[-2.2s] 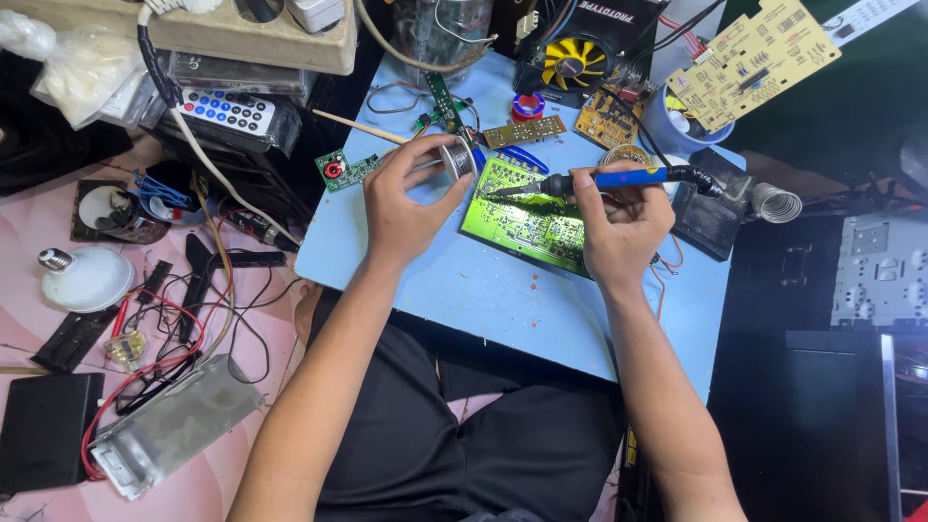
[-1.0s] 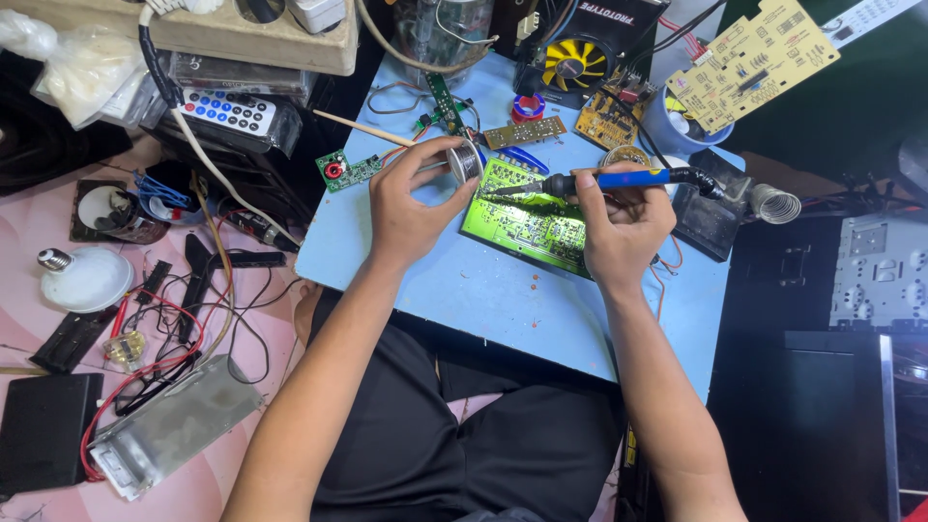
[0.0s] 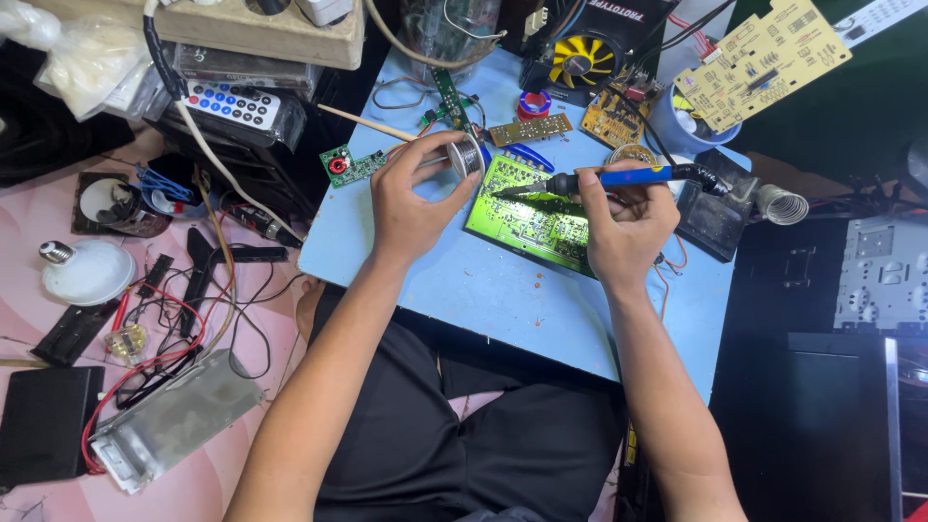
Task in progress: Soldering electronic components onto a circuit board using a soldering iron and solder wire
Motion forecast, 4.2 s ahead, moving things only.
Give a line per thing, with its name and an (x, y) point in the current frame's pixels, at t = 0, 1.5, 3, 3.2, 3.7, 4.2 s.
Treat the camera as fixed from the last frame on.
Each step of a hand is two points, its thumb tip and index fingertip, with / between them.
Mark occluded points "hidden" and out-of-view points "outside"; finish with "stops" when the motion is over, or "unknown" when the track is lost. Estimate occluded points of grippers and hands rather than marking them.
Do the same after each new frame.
left hand: (473, 175)/(456, 141) (485, 182)/(467, 142) (486, 181)/(468, 142) (489, 182)/(466, 141) (493, 186)/(469, 147) (494, 188)/(469, 151)

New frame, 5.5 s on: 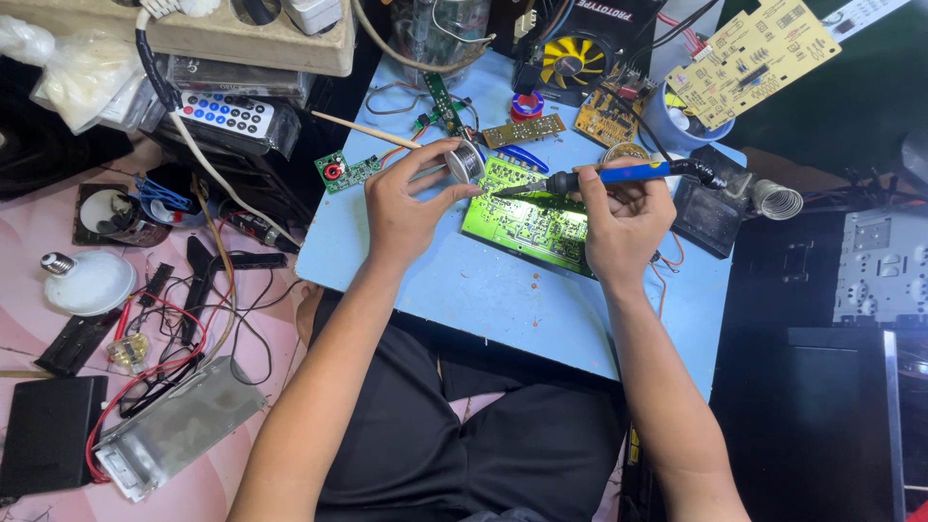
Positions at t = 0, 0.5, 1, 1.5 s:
blue soldering iron: (599, 177) (602, 177) (616, 176) (625, 174)
solder wire spool: (464, 161) (464, 162) (459, 155) (442, 145)
left hand: (483, 188)/(456, 149) (482, 186)/(455, 147) (475, 175)/(445, 140) (449, 163)/(432, 131)
right hand: (587, 169)/(606, 165) (589, 170)/(605, 167) (602, 164)/(619, 161) (614, 162)/(634, 163)

